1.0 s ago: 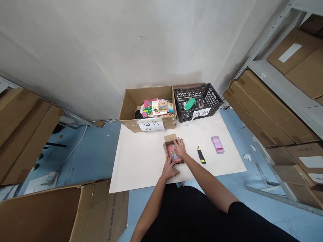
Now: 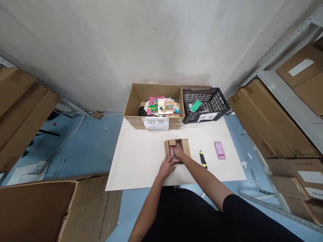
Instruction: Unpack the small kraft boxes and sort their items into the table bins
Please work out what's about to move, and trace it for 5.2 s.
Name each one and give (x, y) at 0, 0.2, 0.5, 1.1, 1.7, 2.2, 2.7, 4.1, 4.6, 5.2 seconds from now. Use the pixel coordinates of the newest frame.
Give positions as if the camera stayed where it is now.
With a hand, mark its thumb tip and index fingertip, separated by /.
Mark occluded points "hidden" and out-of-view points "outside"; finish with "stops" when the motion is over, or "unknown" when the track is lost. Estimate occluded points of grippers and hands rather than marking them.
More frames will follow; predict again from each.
small kraft box: (176, 151) (177, 150) (176, 150) (162, 152) (152, 154) stops
pink illustrated packet: (174, 153) (174, 152) (174, 153) (185, 151) (183, 155) (184, 156) (186, 144) (187, 130) (180, 133) (173, 107)
left hand: (174, 166)/(176, 163) (173, 165)/(176, 162) (172, 163)/(174, 163) (155, 162)/(156, 163) (175, 166)/(177, 161) (183, 161)/(182, 159) (182, 151)/(180, 142) (197, 149)/(191, 135) (181, 144)/(176, 132) (162, 110)/(159, 104)
right hand: (172, 155)/(171, 147) (172, 153)/(172, 145) (175, 151)/(173, 147) (188, 145)/(186, 142) (185, 170)/(181, 160) (187, 168)/(184, 157) (194, 148)/(193, 140) (199, 152)/(196, 142) (192, 141)/(192, 134) (181, 110)/(181, 108)

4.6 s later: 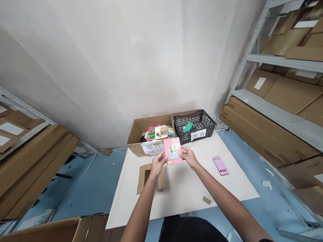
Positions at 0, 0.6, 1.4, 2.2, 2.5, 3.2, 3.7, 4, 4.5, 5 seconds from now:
small kraft box: (150, 178) (150, 178) (159, 179) (215, 154) (274, 199) (258, 230) stops
pink illustrated packet: (173, 151) (167, 132) stops
left hand: (168, 157)/(166, 149) (155, 134)/(153, 130) (155, 192)/(157, 191) (220, 167)/(221, 167) (285, 211)/(292, 214) (247, 193)/(253, 190) (186, 177)/(188, 167) (127, 212)/(126, 199) outside outside
right hand: (179, 154)/(179, 149) (171, 131)/(172, 130) (168, 189)/(164, 178) (230, 175)/(227, 170) (298, 236)/(296, 227) (265, 207)/(270, 200) (198, 174)/(198, 162) (146, 200)/(141, 187) outside outside

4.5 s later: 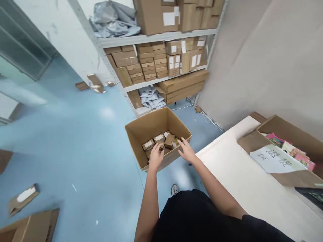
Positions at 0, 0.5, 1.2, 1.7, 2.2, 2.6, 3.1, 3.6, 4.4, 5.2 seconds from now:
kraft box with shiny tape and white label: hidden (159, 159) (159, 159) (159, 158) (161, 163) (162, 160) (157, 143) (185, 137) (243, 179) (253, 182)
left hand: (163, 150)/(163, 144) (152, 145)/(151, 141) (157, 154)/(154, 152) (158, 158)/(154, 155) (157, 163)/(155, 161) (157, 158)/(156, 157) (152, 141)/(151, 139) (181, 134)/(182, 130) (234, 180)/(241, 177) (254, 180)/(261, 174)
right hand: (179, 150)/(177, 140) (171, 138)/(169, 131) (164, 142)/(161, 138) (162, 154)/(159, 151) (162, 158)/(160, 155) (163, 153)/(162, 153) (161, 137)/(159, 135) (193, 138)/(192, 134) (254, 201)/(252, 192) (262, 193)/(262, 193)

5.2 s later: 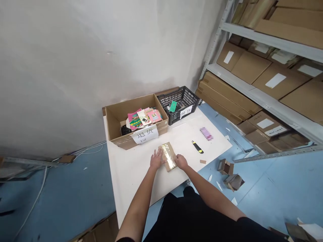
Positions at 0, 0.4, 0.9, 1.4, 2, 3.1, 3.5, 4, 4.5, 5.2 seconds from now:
kraft box with shiny tape and white label: (168, 156) (173, 155) (174, 155) (175, 156) (175, 156) (178, 156) (179, 154) (177, 156) (174, 157) (173, 157)
black and yellow utility knife: (197, 147) (197, 147) (195, 147) (173, 146) (175, 151) (191, 165) (197, 159) (187, 147) (191, 150) (189, 152)
left hand: (166, 161)/(163, 150) (170, 159)/(166, 150) (172, 160)/(167, 151) (173, 161)/(168, 151) (176, 161)/(170, 151) (178, 161)/(173, 151) (179, 159)/(172, 150) (180, 160)/(171, 156) (178, 161)/(173, 155) (178, 161)/(172, 155)
right hand: (175, 159)/(175, 157) (191, 146)/(190, 140) (197, 154)/(195, 145) (177, 150)/(173, 142) (176, 154)/(172, 148) (195, 170)/(189, 164) (199, 163)/(195, 157) (184, 152)/(186, 149) (189, 148)/(191, 149) (187, 152)/(190, 154)

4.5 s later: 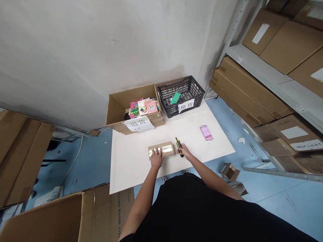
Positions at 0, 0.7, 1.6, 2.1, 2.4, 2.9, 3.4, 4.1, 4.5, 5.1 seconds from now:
kraft box with shiny tape and white label: (161, 151) (161, 150) (161, 150) (157, 150) stops
black and yellow utility knife: (179, 147) (177, 148) (181, 157) (171, 148) (164, 138) (167, 155) (167, 140) (168, 149) (170, 151) (170, 155)
left hand: (164, 155)/(161, 148) (164, 155)/(161, 148) (164, 155)/(162, 148) (154, 155)/(153, 149) (150, 163)/(152, 157) (153, 158)/(158, 150) (158, 157)/(157, 150) stops
right hand: (177, 145)/(179, 146) (175, 148)/(178, 151) (178, 155)/(181, 157) (165, 152)/(170, 150) (159, 143)/(165, 139) (161, 158)/(167, 154) (164, 144)/(168, 141) (167, 153)/(169, 150) (168, 150)/(169, 150) (167, 155)/(169, 157)

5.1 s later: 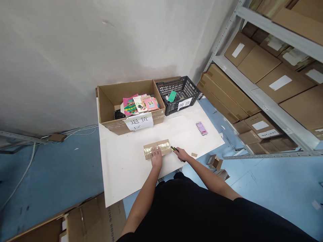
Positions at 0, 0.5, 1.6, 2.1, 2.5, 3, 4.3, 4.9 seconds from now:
kraft box with shiny tape and white label: (157, 149) (160, 148) (163, 153) (164, 153) (164, 153) (165, 153) (153, 151) (158, 149)
black and yellow utility knife: (176, 151) (172, 148) (172, 142) (171, 142) (172, 143) (174, 148) (161, 156) (165, 146)
left hand: (162, 154)/(159, 146) (156, 151)/(154, 143) unknown
right hand: (173, 151)/(175, 153) (167, 150)/(171, 148) (168, 144)/(171, 142) (163, 148)/(171, 141) (167, 145)/(172, 142) (170, 146)/(173, 146) (158, 154)/(158, 153) (162, 145)/(162, 142)

